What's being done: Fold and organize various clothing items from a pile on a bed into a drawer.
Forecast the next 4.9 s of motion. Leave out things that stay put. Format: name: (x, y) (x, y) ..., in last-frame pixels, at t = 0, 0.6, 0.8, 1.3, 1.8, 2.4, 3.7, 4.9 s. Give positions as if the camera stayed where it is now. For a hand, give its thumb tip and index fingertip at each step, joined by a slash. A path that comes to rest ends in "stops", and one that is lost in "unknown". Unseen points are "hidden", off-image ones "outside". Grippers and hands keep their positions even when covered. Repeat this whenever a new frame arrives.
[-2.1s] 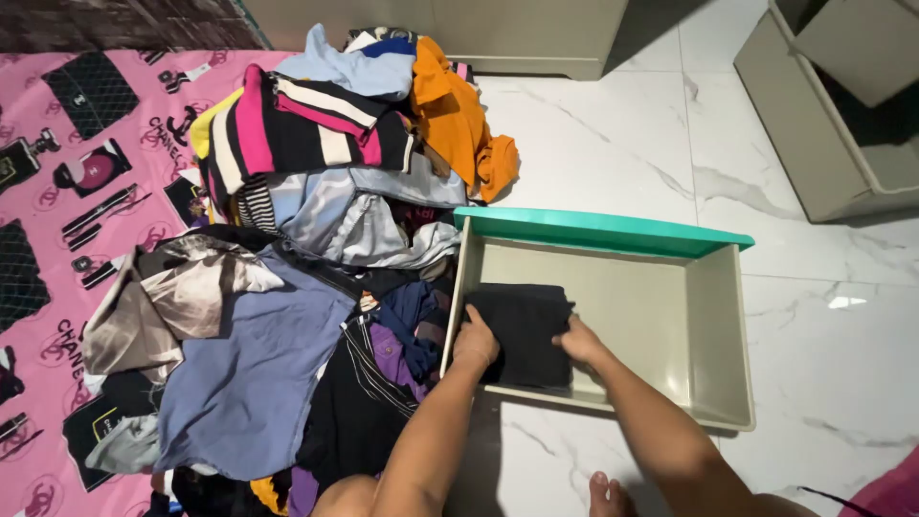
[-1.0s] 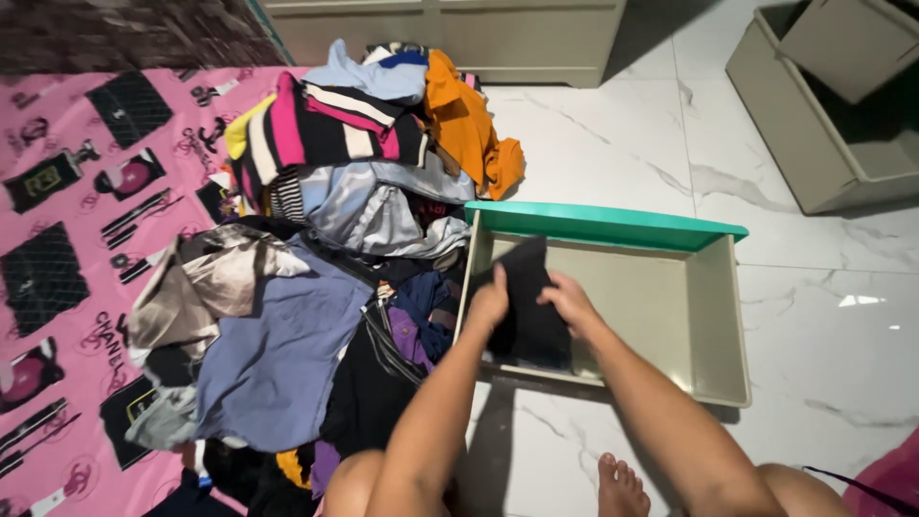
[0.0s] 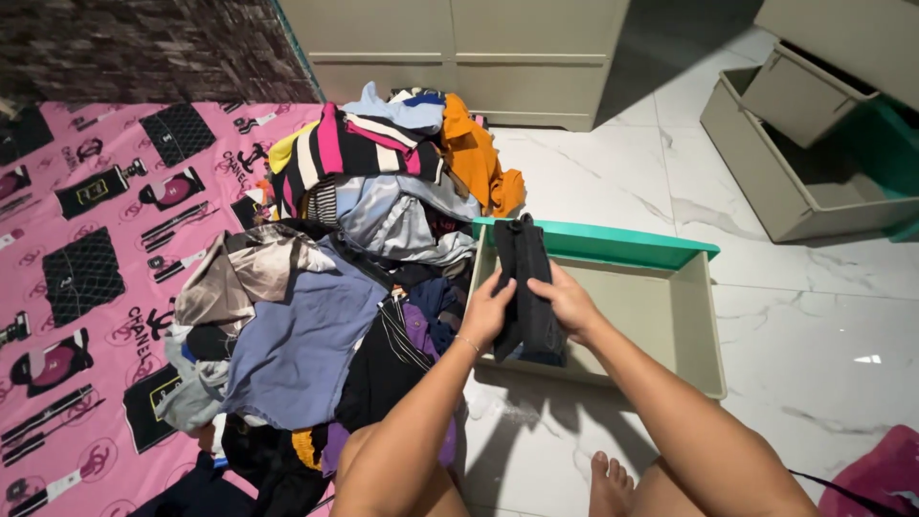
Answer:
plain black shorts: (524, 287) (512, 280) (488, 277) (374, 336) (351, 368) (355, 370) (355, 372) (321, 344)
left hand: (514, 283)/(512, 265) (420, 276)/(437, 262) (394, 281)/(414, 266) (290, 360)/(303, 349) (309, 380)/(309, 379) (313, 391)/(313, 387) (333, 384)/(329, 372) (313, 347)/(327, 347)
right hand: (532, 279)/(527, 252) (609, 261)/(614, 233) (587, 251)/(590, 223) (435, 283)/(433, 259) (377, 345)/(372, 311) (368, 351)/(379, 293) (371, 351)/(386, 322) (321, 399)/(305, 366)

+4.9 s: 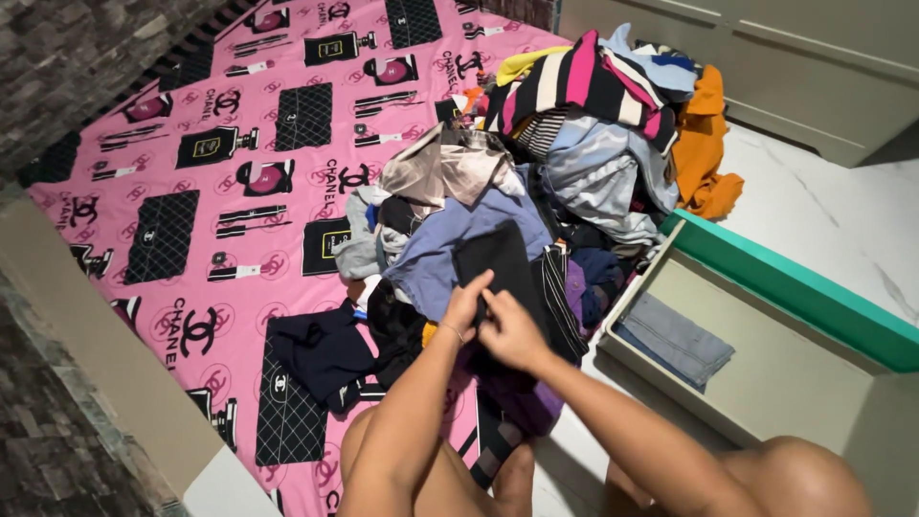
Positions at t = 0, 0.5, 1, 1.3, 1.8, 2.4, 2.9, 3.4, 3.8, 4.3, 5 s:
plain black shorts: (501, 276) (542, 291) (676, 357) (730, 353) (752, 367) (701, 372) (697, 368) (698, 368) (695, 369) (698, 368) (704, 363)
left hand: (492, 274)/(499, 280) (522, 260)/(538, 265) (648, 306)/(647, 296) (676, 293)/(664, 286) (699, 321)/(689, 299) (647, 364)/(664, 324) (646, 393)/(682, 366) (653, 394)/(680, 366) (664, 386)/(682, 366) (666, 387)/(687, 363) (677, 322)/(682, 304)
right hand: (483, 325)/(481, 288) (552, 292)/(550, 277) (692, 358)/(684, 331) (781, 361)/(787, 329) (802, 375)/(823, 363) (720, 391)/(743, 367) (693, 385)/(701, 359) (690, 384)/(699, 359) (692, 387)/(711, 356) (691, 375)/(710, 351) (759, 366)/(771, 362)

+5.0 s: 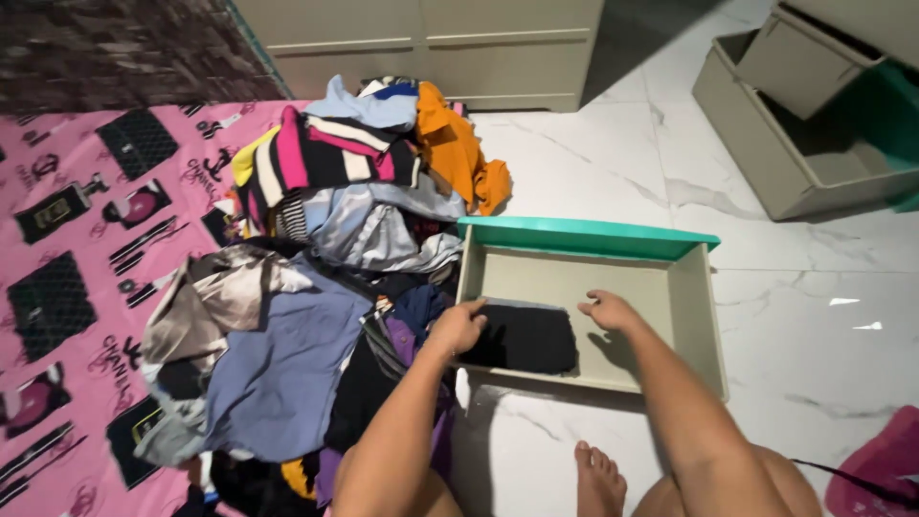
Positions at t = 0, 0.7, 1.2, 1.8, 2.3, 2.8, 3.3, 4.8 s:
plain black shorts: (523, 339) (516, 339) (513, 296) (505, 264) (515, 273) (502, 273) (498, 288) (534, 285)
left hand: (483, 317)/(483, 297) (486, 320)/(478, 288) (473, 282)/(450, 262) (472, 249)/(499, 234) (445, 253)/(476, 245) (436, 248)/(456, 234) (445, 252)/(461, 247) (501, 277)/(482, 262)
right hand: (577, 305)/(588, 293) (543, 343)/(556, 348) (550, 287)/(550, 275) (542, 284)/(594, 240) (594, 230)/(574, 221) (599, 230)/(558, 251) (572, 273)/(555, 268) (565, 278)/(559, 258)

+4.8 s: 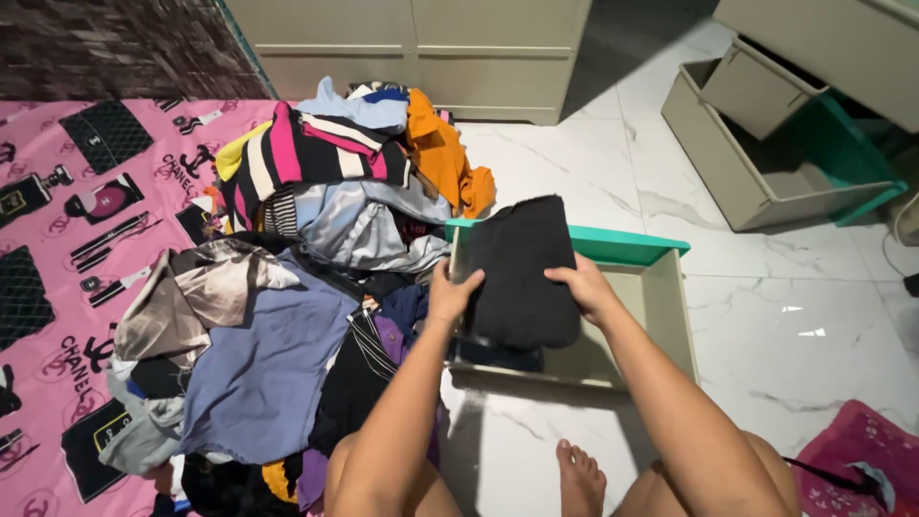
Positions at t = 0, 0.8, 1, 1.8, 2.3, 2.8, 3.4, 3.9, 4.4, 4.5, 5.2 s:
plain black shorts: (521, 276) (568, 257) (614, 289) (588, 341) (589, 336) (571, 340) stops
purple shorts: (388, 339) (388, 339) (388, 339) (388, 339) (388, 339) (388, 339) (388, 339) (388, 339) (388, 339) (388, 339) (371, 387)
black garment with thin white stripes: (350, 381) (350, 381) (350, 381) (350, 381) (350, 381) (350, 381) (350, 381) (369, 383) (362, 384) (343, 383) (142, 390)
left hand: (485, 274)/(466, 260) (528, 274)/(536, 268) (547, 291)/(551, 295) (540, 367)/(534, 335) (546, 380)/(557, 368) (469, 332)/(479, 314) (252, 403)/(238, 379) (243, 395)/(233, 380) (249, 396)/(227, 383) (257, 396)/(218, 374) (166, 407)/(86, 405)
right hand: (546, 274)/(539, 256) (600, 274)/(585, 267) (635, 299)/(635, 287) (614, 373)/(640, 340) (584, 381)/(576, 363) (513, 316)/(511, 310) (348, 333)/(339, 318) (371, 341)/(364, 330) (352, 347)/(361, 337) (319, 333)/(318, 332) (393, 338)/(385, 334)

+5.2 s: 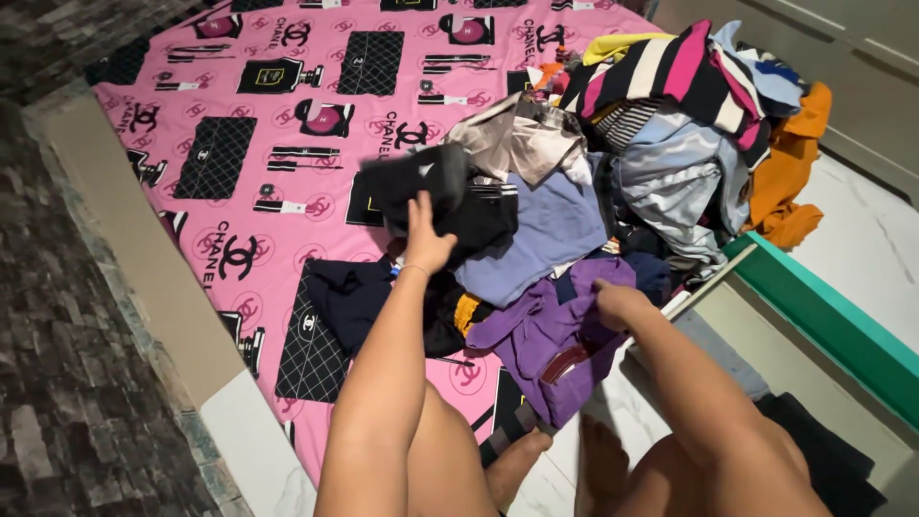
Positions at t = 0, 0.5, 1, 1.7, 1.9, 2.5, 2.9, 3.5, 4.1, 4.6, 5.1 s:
purple shorts: (557, 333) (584, 309) (667, 318) (867, 410) (866, 362) (794, 376) (829, 332) (670, 329) (632, 333) (644, 313) (706, 327)
black garment with thin white stripes: (448, 204) (440, 249) stops
left hand: (451, 228)/(414, 186) (568, 315)/(577, 273) (641, 293)/(638, 267) (745, 329)/(801, 283) (796, 274)/(803, 281) (805, 311)/(781, 266) (740, 334)/(768, 281) (722, 251)/(740, 285) (656, 218)/(668, 248) (602, 268)/(604, 249) (570, 287)/(585, 269)
right hand: (610, 313)/(603, 304) (609, 246)/(608, 223) (768, 260)/(763, 231) (875, 319)/(827, 300) (873, 354)/(820, 338) (872, 346)/(863, 329) (896, 320)/(895, 305) (712, 324)/(740, 264) (676, 336)/(701, 300) (850, 280)/(853, 265) (889, 265)/(893, 246)

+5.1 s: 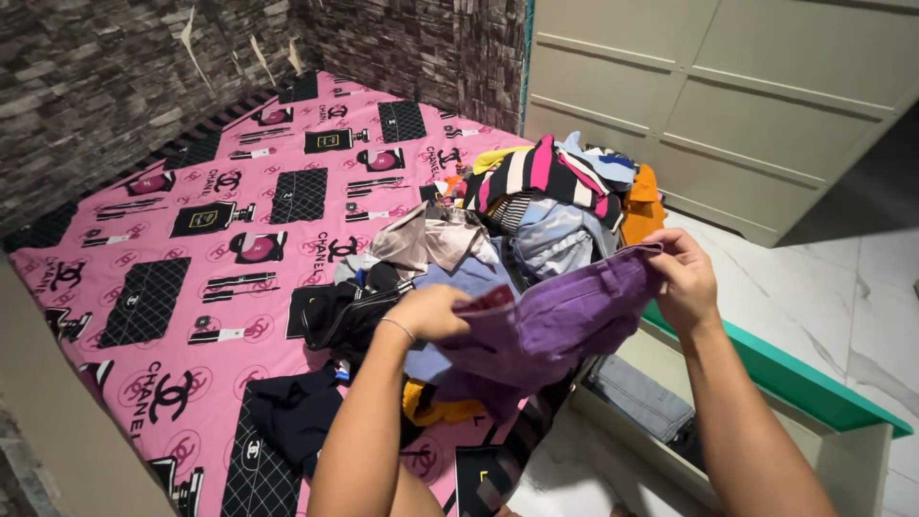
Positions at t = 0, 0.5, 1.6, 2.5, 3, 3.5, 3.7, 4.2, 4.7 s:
purple shorts: (553, 323) (552, 341) (520, 341) (506, 335) (501, 319) (500, 322) (514, 330) (531, 324) (508, 326)
left hand: (459, 321)/(470, 307) (514, 334)/(528, 314) (481, 281)/(499, 275) (466, 265)/(488, 269) (465, 261)/(496, 265) (458, 257)/(496, 261) (481, 270)/(516, 276) (465, 267)/(498, 270) (451, 261)/(478, 259)
right hand: (651, 255)/(648, 242) (617, 261)/(612, 250) (558, 333)/(557, 335) (535, 342)/(518, 339) (557, 308)/(532, 307) (556, 316)/(544, 313) (573, 302)/(550, 298) (634, 276)/(579, 262) (600, 276)/(534, 286)

